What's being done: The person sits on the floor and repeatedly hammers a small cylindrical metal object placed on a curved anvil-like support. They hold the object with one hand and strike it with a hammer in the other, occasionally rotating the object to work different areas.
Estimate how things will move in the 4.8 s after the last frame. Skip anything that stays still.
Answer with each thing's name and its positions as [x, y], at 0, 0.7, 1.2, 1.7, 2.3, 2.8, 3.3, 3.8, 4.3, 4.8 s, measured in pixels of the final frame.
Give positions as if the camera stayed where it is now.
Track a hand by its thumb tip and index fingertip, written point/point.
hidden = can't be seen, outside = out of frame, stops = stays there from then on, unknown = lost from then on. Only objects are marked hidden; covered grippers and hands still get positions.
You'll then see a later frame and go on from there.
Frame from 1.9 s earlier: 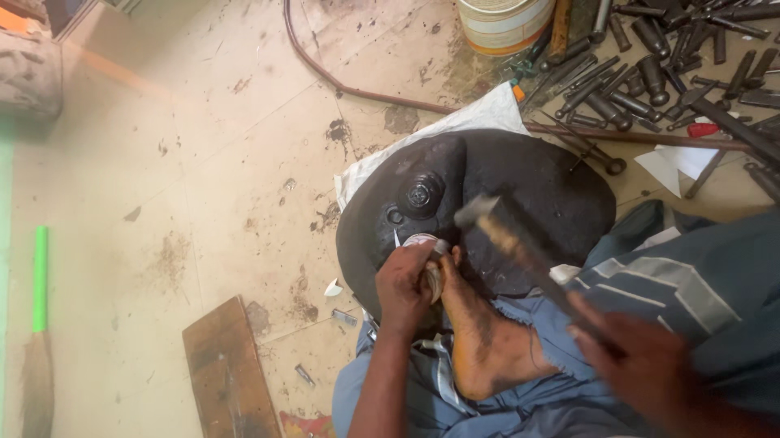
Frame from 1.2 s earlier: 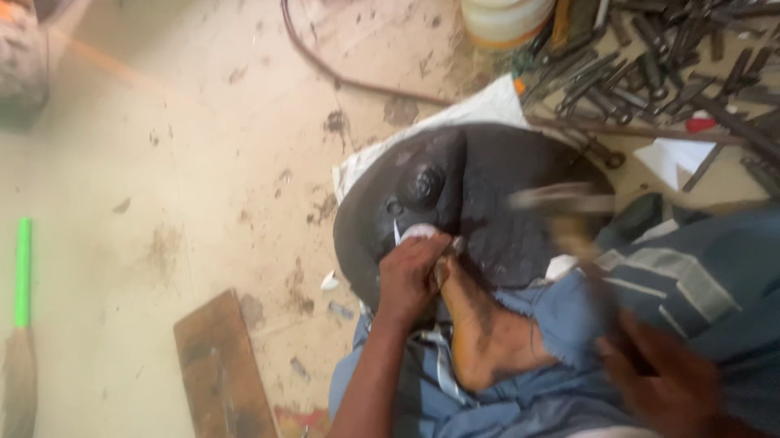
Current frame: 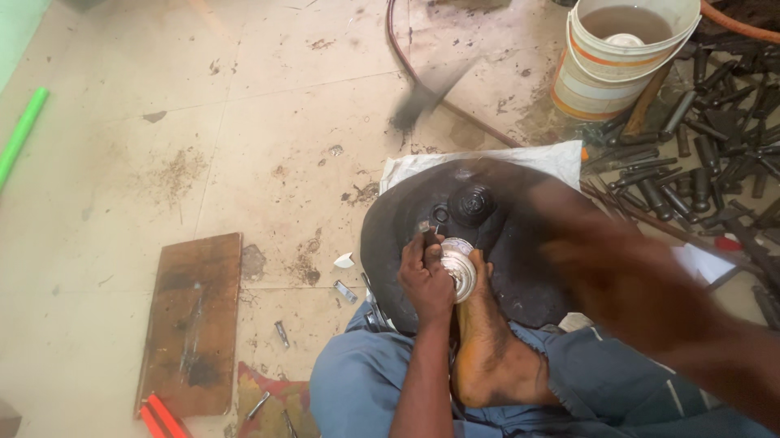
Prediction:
wooden-handled hammer: [487, 148] [569, 62] [454, 130] [497, 225] [570, 171] [537, 241] [691, 214] [548, 273] [735, 296] [549, 296]
small steel punch: [427, 235] [415, 229] [420, 238] [425, 239] [441, 235] [446, 239] [454, 237] [465, 248] [474, 247] [481, 262]
left hand: [434, 241]/[431, 229] [430, 247]/[424, 233] [427, 247]/[420, 230] [433, 244]/[435, 228] [444, 242]/[442, 225] [449, 243]/[448, 229] [453, 247]/[454, 234] [463, 250]/[467, 236] [460, 259]/[472, 243] [467, 265]/[483, 251]
right hand: [574, 240]/[567, 172] [601, 190]/[583, 117] [538, 226]/[516, 169] [547, 278]/[525, 230] [620, 275]/[625, 241] [585, 328]/[584, 283] [648, 313]/[649, 287] [591, 358]/[592, 314] [594, 377]/[600, 339] [584, 393]/[593, 358]

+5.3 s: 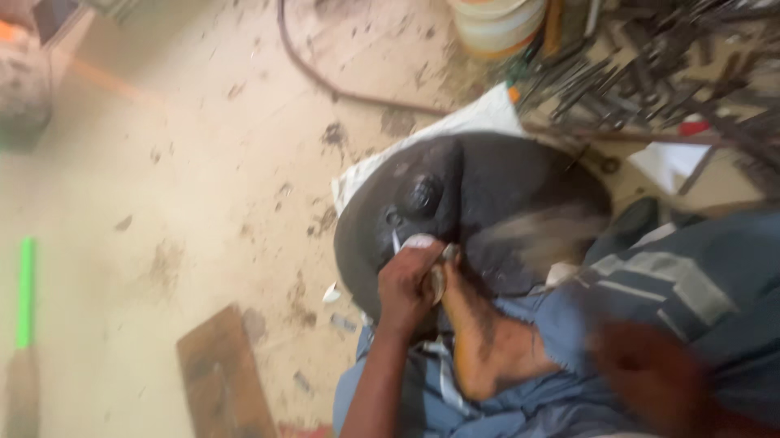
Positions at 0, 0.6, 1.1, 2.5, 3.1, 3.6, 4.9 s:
wooden-handled hammer: [567, 280] [573, 250] [567, 259] [535, 205] [380, 199] [287, 96] [388, 192]
small steel punch: [446, 255] [352, 277] hidden [347, 262] [356, 254] [352, 250] [369, 246]
ridged silver cylindrical vessel: [427, 264] [413, 281] [432, 278] [414, 284] [409, 277] [406, 273] [414, 282]
left hand: [431, 262]/[441, 244] [363, 284]/[368, 270] [447, 324]/[430, 284] [358, 266]/[356, 254] [366, 256]/[362, 247] [367, 257]/[361, 248] [380, 248]/[376, 238]
right hand: [597, 358]/[601, 338] [593, 321]/[600, 283] [591, 333]/[597, 291] [576, 270]/[584, 229] [437, 225]/[417, 191] [358, 165]/[339, 135] [444, 202]/[422, 175]

